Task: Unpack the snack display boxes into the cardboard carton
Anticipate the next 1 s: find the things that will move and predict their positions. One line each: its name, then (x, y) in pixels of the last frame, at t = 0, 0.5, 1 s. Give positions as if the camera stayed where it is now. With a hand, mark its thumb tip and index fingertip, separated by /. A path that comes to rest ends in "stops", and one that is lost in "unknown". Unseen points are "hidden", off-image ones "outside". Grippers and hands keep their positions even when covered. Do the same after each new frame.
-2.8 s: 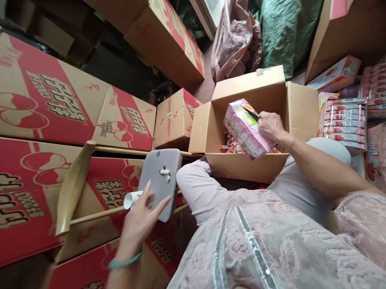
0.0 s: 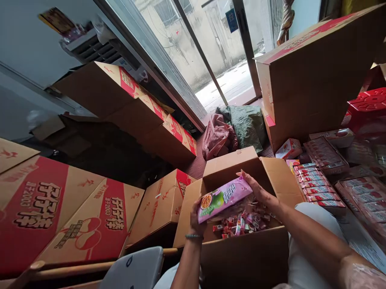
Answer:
purple passion fruit snack box: (225, 201) (229, 195) (224, 191)
left hand: (203, 202)/(204, 200) (201, 191)/(211, 190) (200, 194)/(210, 189)

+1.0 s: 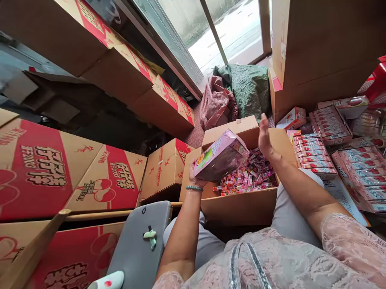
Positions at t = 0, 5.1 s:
orange-pink strawberry snack box: (313, 155) (221, 158)
left hand: (197, 158)/(207, 154) (214, 161)/(224, 162)

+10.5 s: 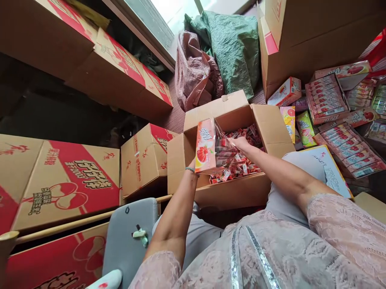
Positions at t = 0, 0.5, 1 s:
orange-pink strawberry snack box: (214, 146) (203, 140) (205, 152)

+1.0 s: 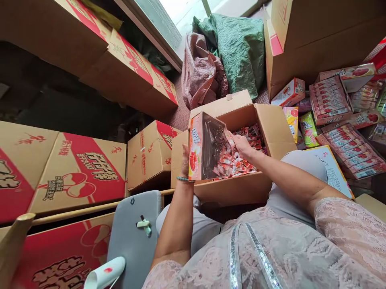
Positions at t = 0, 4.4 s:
yellow-pink grapefruit snack box: (330, 170) (212, 162)
right hand: (225, 131)/(232, 141) (216, 159)/(212, 147)

